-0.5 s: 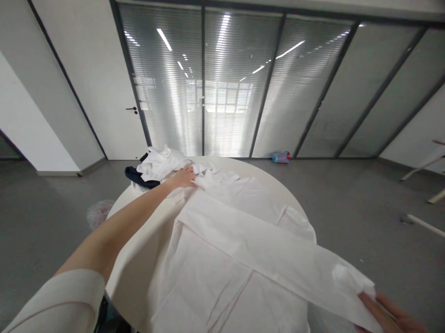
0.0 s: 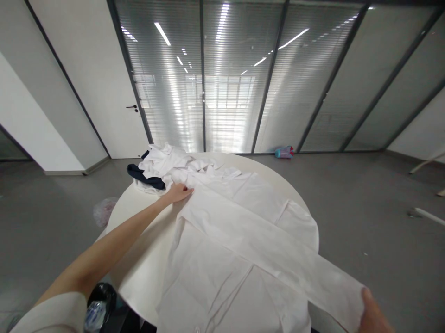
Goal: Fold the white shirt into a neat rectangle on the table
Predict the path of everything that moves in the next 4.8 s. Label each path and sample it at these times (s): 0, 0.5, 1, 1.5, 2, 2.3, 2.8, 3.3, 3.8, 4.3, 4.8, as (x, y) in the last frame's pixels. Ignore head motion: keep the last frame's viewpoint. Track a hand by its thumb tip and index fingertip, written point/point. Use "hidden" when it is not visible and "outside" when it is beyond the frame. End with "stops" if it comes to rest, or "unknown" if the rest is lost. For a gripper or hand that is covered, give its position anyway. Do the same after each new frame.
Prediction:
white long-sleeved shirt: (229, 248) (225, 239) (223, 236) (220, 223) (217, 216) (226, 224) (234, 231) stops
left hand: (193, 190)/(186, 193) (189, 176)/(189, 174) (191, 171)/(190, 170) (190, 174)/(192, 171) (195, 162)/(196, 154) (210, 193)/(211, 184) (212, 207)/(217, 196) (209, 193)/(211, 187) (211, 183)/(211, 175) (225, 195)/(227, 185) (229, 192)/(229, 185)

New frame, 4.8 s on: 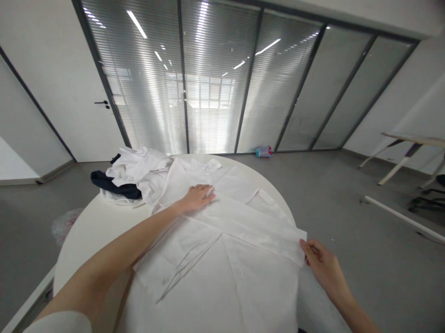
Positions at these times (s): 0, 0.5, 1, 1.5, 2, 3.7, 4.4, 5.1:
white long-sleeved shirt: (218, 237) (219, 235) (219, 235) (220, 235) (218, 238) (214, 228) stops
left hand: (214, 196)/(213, 188) (206, 186)/(206, 187) (206, 185)/(206, 186) (209, 196)/(208, 193) (203, 210)/(205, 196) (199, 174)/(203, 173) (211, 174)/(213, 174) (207, 178)/(194, 167)
right hand: (299, 241)/(304, 252) (300, 241)/(303, 253) (300, 239)/(301, 249) (302, 235)/(304, 235) (250, 230)/(250, 213) unknown

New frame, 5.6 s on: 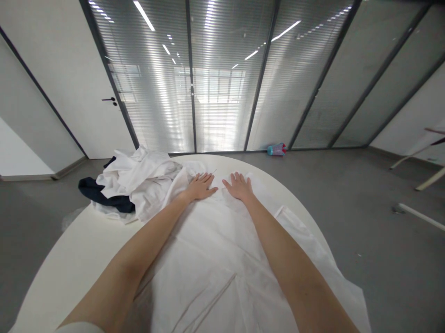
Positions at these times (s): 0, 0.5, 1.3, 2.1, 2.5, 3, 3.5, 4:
left hand: (217, 189)/(214, 177) (208, 191)/(215, 186) (201, 190)/(207, 192) (193, 190)/(196, 190) (196, 186)/(198, 187) (212, 187)/(212, 187) (218, 191)/(216, 179) (211, 196)/(214, 190)
right hand: (223, 181)/(231, 174) (240, 177)/(237, 179) (246, 180)/(242, 180) (213, 189)/(208, 186) (214, 183)/(205, 180) (230, 183)/(227, 181) (217, 185)/(221, 176) (235, 173)/(233, 170)

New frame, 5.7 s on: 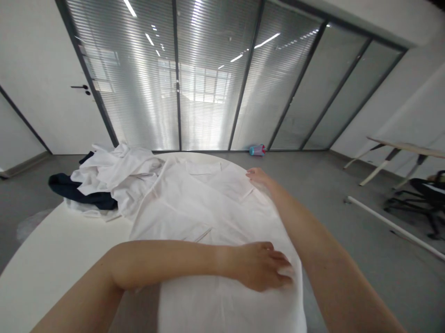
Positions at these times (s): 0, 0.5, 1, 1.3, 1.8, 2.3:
white long-sleeved shirt: (212, 231) (210, 235) (212, 233) (215, 236) (200, 239) (192, 240)
left hand: (282, 283)/(289, 283) outside/(307, 316) (329, 312)/(326, 302) (320, 301)/(327, 301) outside outside
right hand: (247, 175)/(245, 173) (263, 191)/(262, 191) (263, 189)/(261, 187) (271, 185)/(270, 186) (232, 173)/(237, 175) (208, 178)/(210, 179)

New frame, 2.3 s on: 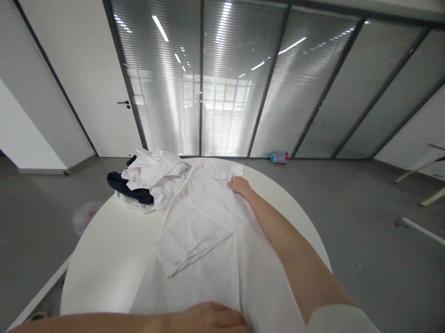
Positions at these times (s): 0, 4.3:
left hand: outside (245, 294)/(244, 299)
right hand: (229, 183)/(231, 184) (221, 178)/(222, 176)

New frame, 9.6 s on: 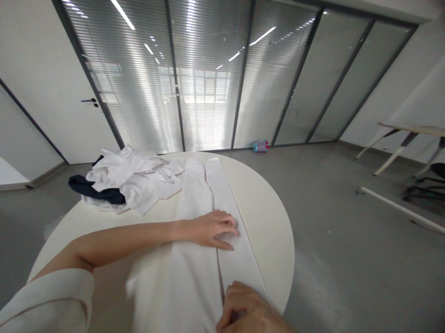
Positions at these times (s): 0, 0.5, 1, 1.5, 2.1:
white long-sleeved shirt: (212, 252) (211, 240) (210, 245) (207, 241) (207, 253)
left hand: (233, 249)/(237, 237) (226, 206)/(225, 191) (228, 214)/(232, 205) outside/(253, 312) (153, 306)/(192, 303)

